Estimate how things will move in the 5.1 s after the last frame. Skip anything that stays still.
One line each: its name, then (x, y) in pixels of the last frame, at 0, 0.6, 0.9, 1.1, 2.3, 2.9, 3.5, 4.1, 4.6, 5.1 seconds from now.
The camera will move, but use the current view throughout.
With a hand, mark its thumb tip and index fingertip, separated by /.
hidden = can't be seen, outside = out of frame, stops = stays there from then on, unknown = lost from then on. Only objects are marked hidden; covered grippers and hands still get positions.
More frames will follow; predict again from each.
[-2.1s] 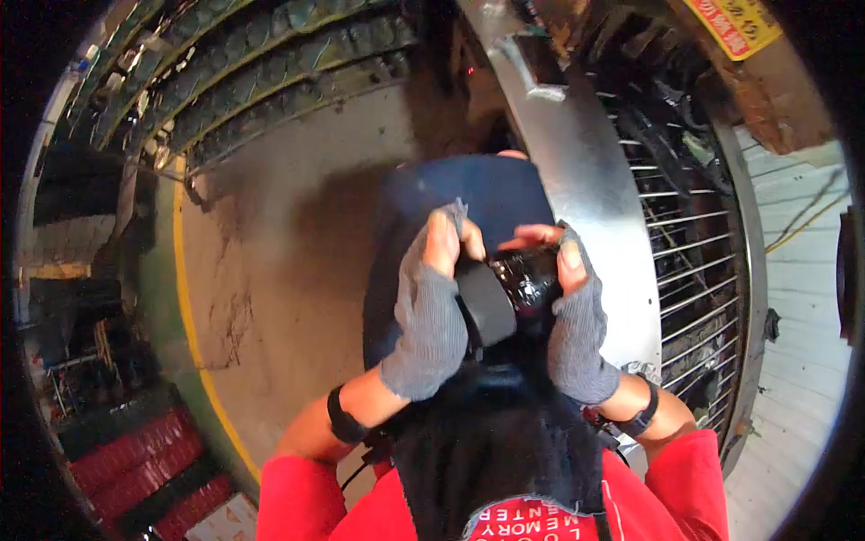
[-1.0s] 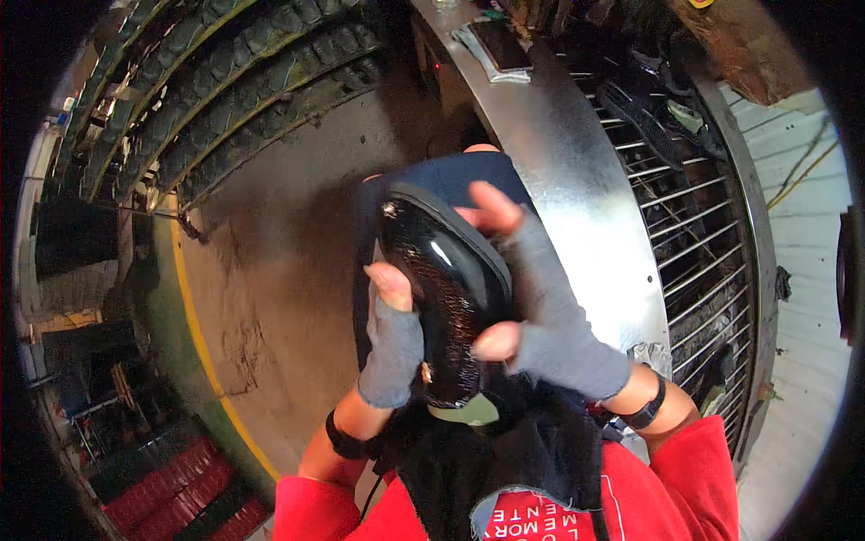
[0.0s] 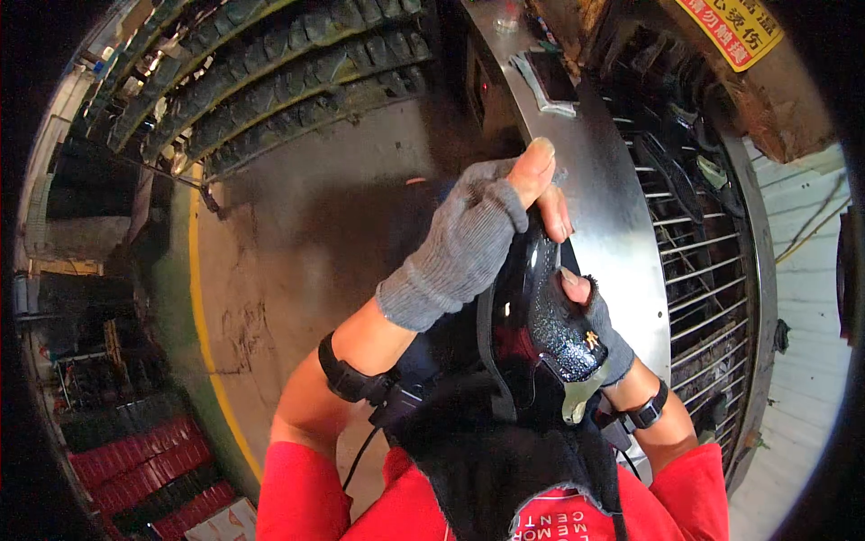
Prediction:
glossy black shoe with sole on a green last: (538, 304) (527, 284) (489, 232) (493, 210) hidden hidden hidden (714, 384) stops
glossy black shoe upper on a green last: (714, 179) (714, 179) (714, 179) (714, 179) (714, 179) (714, 179) (702, 218) (557, 274) (549, 285) (550, 286)
black rubber shoe sole: (672, 176) (672, 176) (672, 176) (672, 176) (650, 178) (534, 262) (484, 285) (497, 317) stops
left hand: (529, 136)/(553, 236) (498, 218)/(476, 170) (465, 242)/(474, 226) (462, 231)/(456, 221) (496, 243)/(507, 248) (533, 279)/(538, 270) (487, 298)/(483, 283) (545, 206)/(528, 162) (485, 166)/(529, 167) (558, 288)/(532, 216)
right hand: (567, 270)/(516, 281) (541, 301)/(527, 291) (509, 227)/(497, 230) (507, 214)/(501, 229) (666, 197)/(670, 206) (700, 200)/(688, 209) (717, 214)/(712, 210) (581, 357)/(581, 267) (587, 283)/(534, 284) (571, 315)/(528, 313)

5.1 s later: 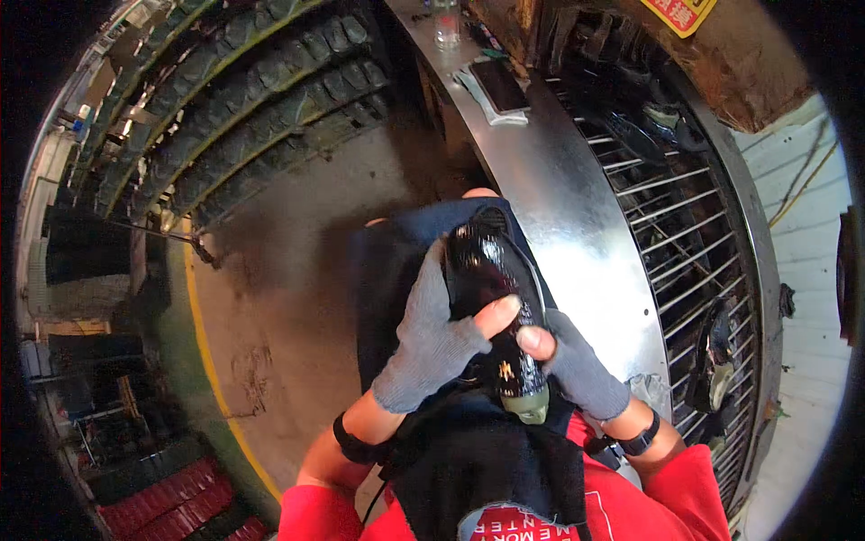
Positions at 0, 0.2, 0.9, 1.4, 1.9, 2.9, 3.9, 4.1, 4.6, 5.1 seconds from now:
glossy black shoe upper on a green last: (497, 304) (482, 346) (474, 349) (506, 314) (505, 331) (471, 300) (463, 319) (451, 332) (414, 340) (534, 284)
black rubber shoe sole: (459, 338) (459, 338) (459, 338) (459, 338) (459, 338) (434, 252) (455, 271) (445, 297) (409, 298) (479, 289)
left hand: (511, 304)/(477, 238) (473, 355)/(464, 234) (446, 347)/(462, 293) (412, 253)/(478, 196) (444, 269)/(518, 234) (391, 193)/(448, 173) (481, 342)/(461, 234) (458, 356)/(453, 270) (375, 399)/(338, 269) (493, 263)/(483, 218)
right hand: (525, 328)/(494, 329) (506, 385)/(487, 339) (491, 398)/(529, 321) (558, 301)/(475, 323) (556, 326)/(475, 339) (508, 273)/(464, 294) (511, 308)/(479, 340) (485, 343)/(478, 363) (514, 339)/(487, 320) (534, 315)/(521, 253)

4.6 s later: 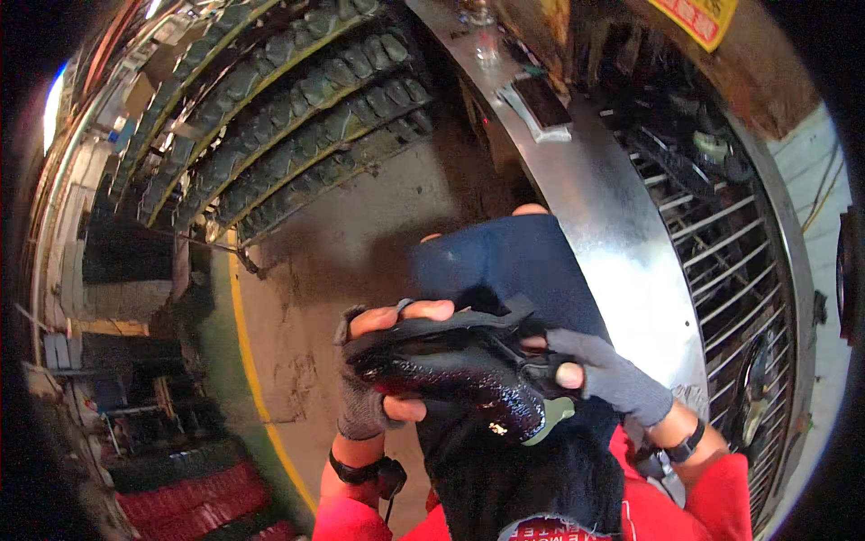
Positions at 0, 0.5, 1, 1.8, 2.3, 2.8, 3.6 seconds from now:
glossy black shoe upper on a green last: (457, 379) (573, 323) (535, 332) (556, 438) (510, 374) (468, 354) (494, 386)
black rubber shoe sole: (453, 325) (517, 322) (505, 326) (522, 439) (494, 383) (514, 322) (494, 304)
left hand: (416, 430)/(382, 304) (537, 295)/(528, 245) (495, 322)/(511, 287) (517, 378)/(528, 401) (465, 314)/(491, 320) (418, 291)/(490, 278) (478, 368)/(477, 300)
right hand: (554, 370)/(529, 348) (575, 347)/(564, 283) (528, 377)/(539, 298) (546, 481)/(559, 390) (585, 258)/(524, 304) (517, 476)/(531, 433) (498, 373)/(491, 266)

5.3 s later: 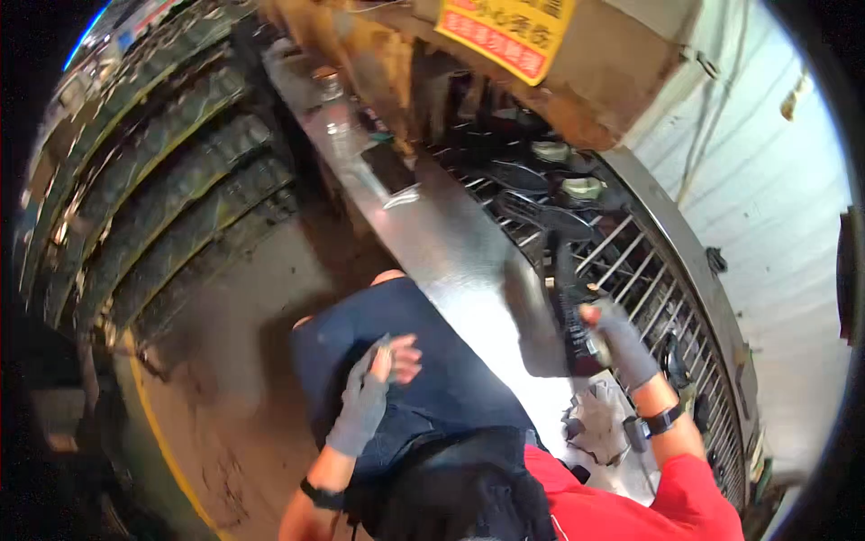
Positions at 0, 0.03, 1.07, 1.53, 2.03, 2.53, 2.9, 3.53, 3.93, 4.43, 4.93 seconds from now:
glossy black shoe upper on a green last: (572, 304) (592, 301) (624, 381) stops
black rubber shoe sole: (553, 304) (573, 305) (660, 329) hidden hidden hidden hidden hidden hidden hidden hidden
glossy black shoe upper on a green last: (587, 191) (587, 191) (587, 191) (607, 202) (607, 252) (577, 286) (406, 397) (470, 352) (414, 387) (402, 397) (402, 424)
black rubber shoe sole: (547, 218) (547, 218) (444, 330) (417, 354) (417, 359) (415, 373) (404, 328) (383, 362) (354, 352) (368, 322) (369, 369)
left hand: (395, 345)/(409, 333) (393, 354)/(407, 346) (463, 351)/(465, 337) (416, 365)/(423, 364) (425, 361)/(431, 357) (406, 351)/(383, 326) (362, 350)/(363, 299) (339, 298)/(365, 267) (303, 320)/(354, 275) (356, 380)/(369, 296) (408, 438)/(355, 347)
right hand: (578, 317)/(570, 307) (605, 313)/(602, 302) (478, 246)/(472, 242) (597, 219)/(596, 194) (620, 263)/(628, 248) (603, 322)/(600, 292) (464, 373)/(427, 363) (506, 331)/(453, 360) (446, 361)/(410, 376) (448, 362)/(412, 383) (437, 397)/(416, 421)

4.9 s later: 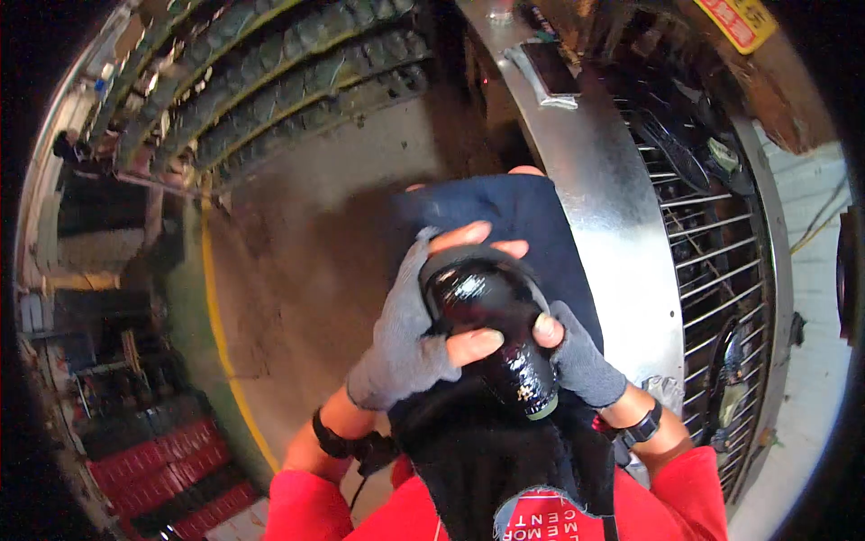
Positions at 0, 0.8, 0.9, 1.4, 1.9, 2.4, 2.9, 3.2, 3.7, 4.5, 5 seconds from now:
glossy black shoe upper on a green last: (497, 331) (581, 301) (567, 306) (536, 354) (545, 419) (520, 402) (522, 301) (440, 310) (553, 306) (488, 340) (458, 302)
black rubber shoe sole: (473, 260) (519, 294) (516, 288) (496, 338) (508, 412) (489, 392) (504, 308) (510, 260) (520, 249) (491, 324) (487, 327)
left hand: (501, 350)/(478, 226) (532, 268)/(532, 227) (521, 270)/(524, 239) (510, 366)/(499, 293) (500, 328)/(513, 362) (508, 317)/(514, 329) (442, 219)/(489, 219) (395, 246)/(484, 238) (442, 304)/(497, 266) (487, 140)/(530, 216) (478, 259)/(446, 190)
right hand: (538, 316)/(496, 336) (569, 334)/(562, 256) (557, 344)/(555, 265) (521, 402)/(525, 307) (521, 461)/(543, 371) (503, 447)/(525, 356) (458, 499)/(468, 391) (480, 441)/(467, 371) (508, 333)/(533, 219) (528, 281)/(492, 275) (542, 336)/(524, 303)

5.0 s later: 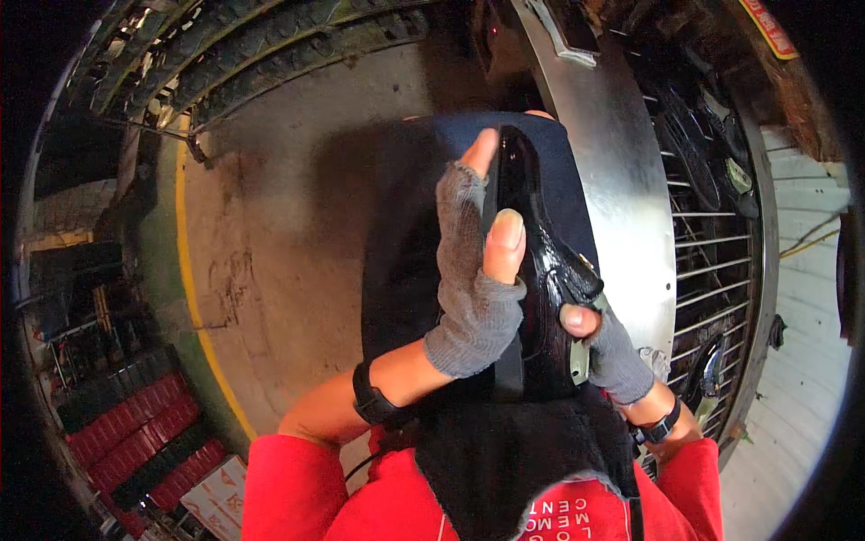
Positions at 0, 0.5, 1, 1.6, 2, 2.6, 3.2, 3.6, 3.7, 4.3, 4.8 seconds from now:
glossy black shoe upper on a green last: (547, 264) (529, 126) (685, 270) (759, 331) stops
black rubber shoe sole: (503, 291) (475, 143) (650, 253) hidden hidden hidden hidden hidden hidden hidden hidden
glossy black shoe upper on a green last: (738, 179) (738, 179) (738, 179) (738, 179) (738, 179) (735, 201) (734, 242) (672, 264) (605, 243) (626, 265) (536, 268)
black rubber shoe sole: (693, 169) (693, 169) (693, 169) (705, 182) (653, 195) (512, 236) (514, 234) (540, 247) (517, 290) (504, 257) (491, 194)
left hand: (522, 211)/(486, 124) (473, 190)/(480, 176) (517, 212)/(536, 219) (502, 215)/(512, 217) (581, 251)/(590, 215) (501, 250)/(500, 260) (506, 246)/(506, 252) (544, 201)/(543, 150) (565, 186)/(551, 125) (550, 189)/(541, 148) (475, 121)/(534, 114)
right hand: (564, 308)/(538, 268) (531, 175)/(516, 188) (698, 272)/(662, 256) (676, 211)/(682, 206) (689, 180)/(654, 192) (722, 237)/(728, 209) (715, 240)/(730, 255) (679, 305)/(645, 269) (629, 328)/(615, 251) (642, 273)/(590, 268) (586, 248)/(517, 256)

